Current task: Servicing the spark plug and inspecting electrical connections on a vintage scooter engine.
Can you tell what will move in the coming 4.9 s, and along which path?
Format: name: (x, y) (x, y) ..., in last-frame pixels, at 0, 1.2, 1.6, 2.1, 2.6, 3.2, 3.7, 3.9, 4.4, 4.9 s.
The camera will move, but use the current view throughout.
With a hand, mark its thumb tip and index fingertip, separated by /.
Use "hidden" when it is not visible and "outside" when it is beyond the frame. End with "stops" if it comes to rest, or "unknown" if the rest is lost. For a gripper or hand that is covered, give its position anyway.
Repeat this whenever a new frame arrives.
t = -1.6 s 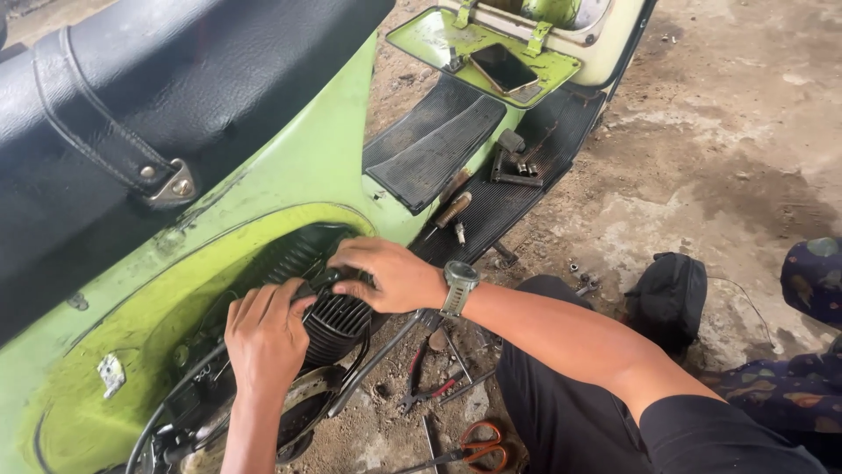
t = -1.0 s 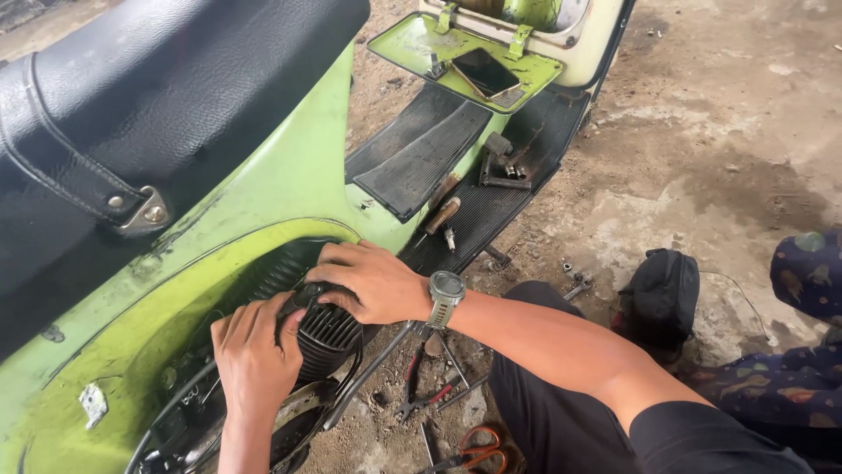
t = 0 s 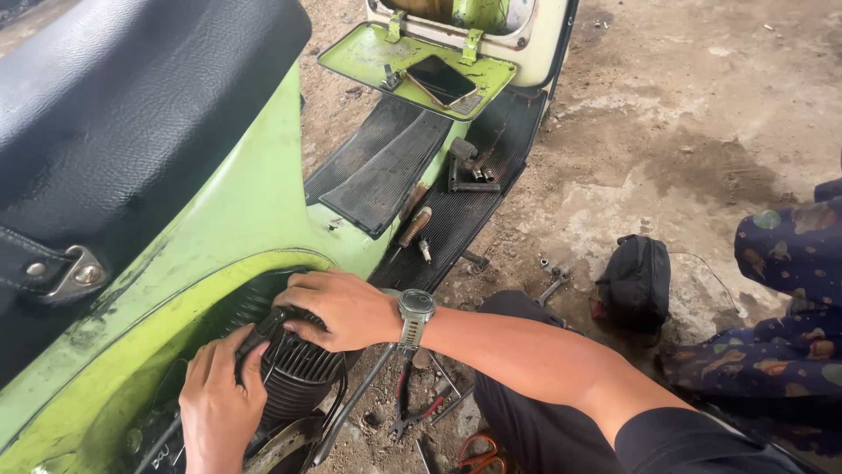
black spark plug cap with ignition lead: (267, 328) (262, 331) (256, 339) (265, 349) (263, 350) (254, 342) (261, 342) (253, 336) (254, 323) (254, 327)
left hand: (262, 348)/(250, 333) (252, 354)/(250, 342) (242, 361)/(237, 352) (238, 375)/(249, 359) (236, 378)/(255, 365) (259, 357)/(240, 343) (267, 350)/(251, 346) (260, 345)/(246, 330) (230, 348)/(225, 329) (228, 353)/(224, 335)
right hand: (287, 328)/(277, 308) (277, 338)/(259, 312) (277, 316)/(273, 308) (276, 339)/(277, 324) (278, 343)/(268, 335) (272, 331)/(260, 309) (268, 332)/(263, 326) (268, 332)/(257, 320) (318, 313)/(287, 294) (343, 294)/(314, 275)

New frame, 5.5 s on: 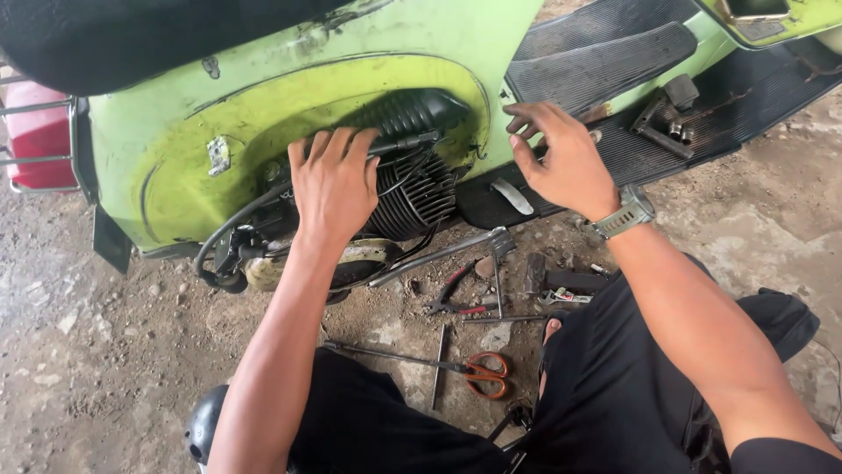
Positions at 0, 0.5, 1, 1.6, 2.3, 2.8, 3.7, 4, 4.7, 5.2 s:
black spark plug cap with ignition lead: (405, 144) (408, 143) (421, 139) (449, 159) (452, 165) (456, 173) (453, 167) (447, 164) (386, 128) (357, 108)
left hand: (373, 160)/(372, 134) (374, 147)/(374, 127) (411, 157)/(400, 128) (446, 182)/(431, 142) (429, 176)/(420, 151) (432, 181)/(427, 167) (429, 176)/(426, 165) (437, 179)/(426, 160) (363, 131)/(358, 121) (336, 125)/(339, 122)
right hand: (515, 139)/(506, 111) (538, 127)/(527, 99) (452, 156)/(443, 133) (454, 160)/(456, 141) (459, 171)/(467, 155) (465, 176)/(475, 164) (459, 171)/(447, 158) (458, 165)/(447, 144) (503, 103)/(497, 90) (528, 96)/(526, 78)

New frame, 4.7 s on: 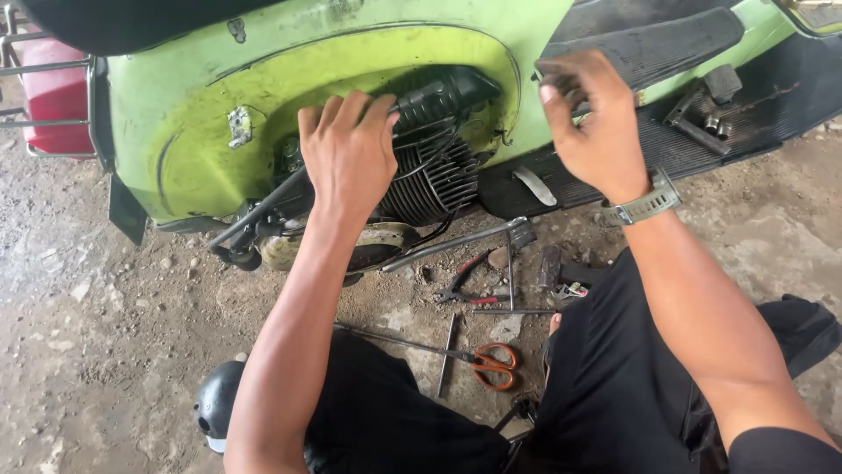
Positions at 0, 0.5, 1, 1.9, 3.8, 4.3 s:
black spark plug cap with ignition lead: (416, 105) (386, 83) (394, 108) (387, 148) stops
screwdriver with brown and cream handle: (587, 135) (587, 135) (587, 135) (587, 135) (268, 90) (256, 116)
left hand: (393, 106)/(389, 96) (364, 99)/(367, 97) (350, 114)/(344, 100) (301, 134)/(296, 109) (117, 166)/(138, 169) (230, 155)/(213, 124)
right hand: (544, 84)/(538, 69) (574, 77)/(573, 57) (581, 77)/(580, 60) (634, 89)/(630, 82) (245, 88)/(254, 65) (221, 148)/(198, 101)

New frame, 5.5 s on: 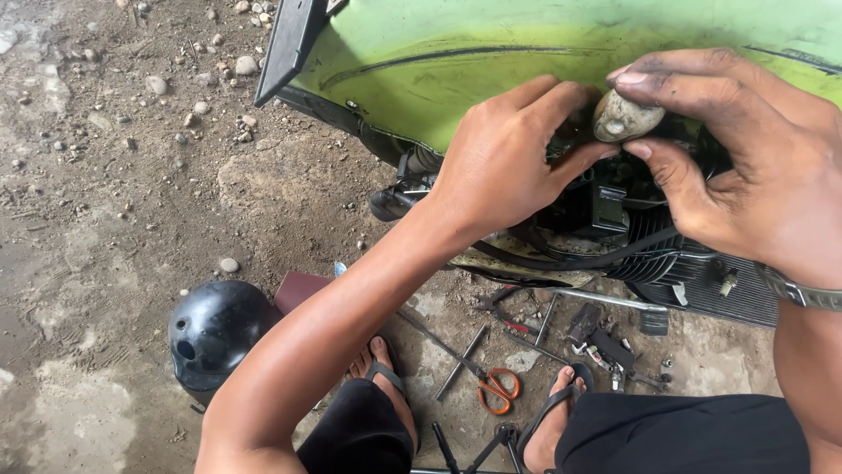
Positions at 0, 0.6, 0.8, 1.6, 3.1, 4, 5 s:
screwdriver with brown and cream handle: (625, 116) (638, 119) outside (707, 263) (670, 260) stops
black zippered tool pouch: hidden hidden hidden outside (711, 462) stops
left hand: (611, 146)/(590, 105) (626, 152)/(609, 110) outside/(835, 188) (707, 282)/(694, 263) (687, 450)/(670, 441) (688, 437)/(676, 430) (691, 421)/(679, 420)
right hand: (634, 136)/(630, 79) (621, 149)/(647, 84) (799, 258)/outside outside (691, 434)/(697, 444) (690, 454)/(687, 450) (693, 449)/(692, 448)

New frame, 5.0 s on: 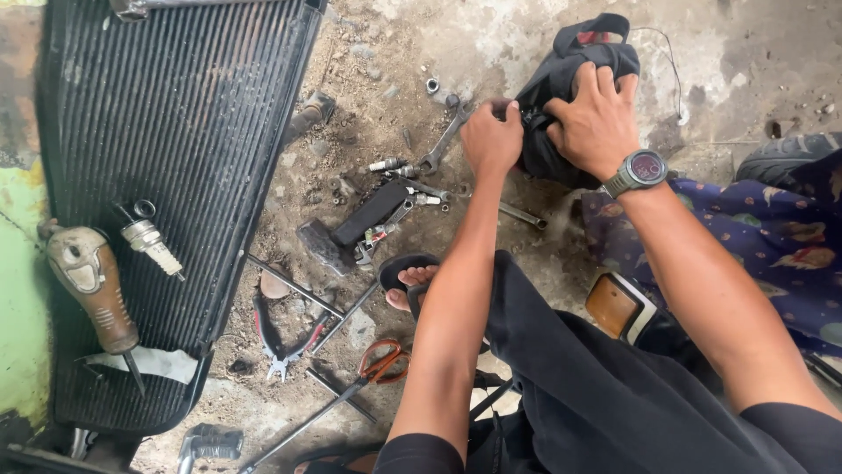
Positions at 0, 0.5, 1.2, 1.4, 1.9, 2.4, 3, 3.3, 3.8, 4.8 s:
small slender brass part: hidden hidden hidden hidden hidden hidden (543, 103) (567, 114) (519, 222) (202, 196)
left hand: (512, 105)/(511, 111) (542, 94)/(522, 98) (523, 94)/(516, 98) (520, 95)/(516, 96) (523, 99)/(514, 103) (520, 99)/(515, 102) (525, 98)/(524, 99) (520, 125)/(525, 103) (506, 259)/(497, 250) outside
right hand: (554, 120)/(555, 112) (557, 108)/(562, 104) (557, 109)/(571, 112) (544, 99)/(568, 104) (545, 97)/(541, 99) (537, 99)/(545, 104) (557, 88)/(563, 82) (588, 109)/(574, 98) (526, 215)/(504, 207) (221, 187)/(195, 168)

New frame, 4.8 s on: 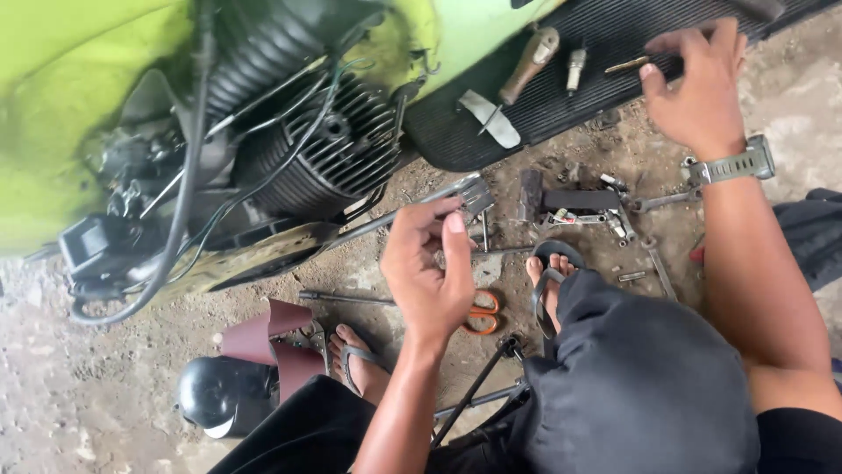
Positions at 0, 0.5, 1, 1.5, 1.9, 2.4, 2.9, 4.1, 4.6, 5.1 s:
screwdriver with brown and cream handle: (526, 71) (521, 68) (178, 194) outside outside outside outside outside outside outside
small slender brass part: (628, 65) hidden hidden hidden (423, 157) stops
left hand: (454, 218)/(457, 200) (29, 283)/(61, 244) outside outside outside (13, 200)/(15, 159) (1, 211)/(10, 176) (1, 201)/outside (13, 188)/(2, 179) (9, 198)/outside
right hand: (651, 65)/(655, 45) (554, 70)/(518, 49) (253, 160)/(183, 87) outside outside outside outside outside outside outside

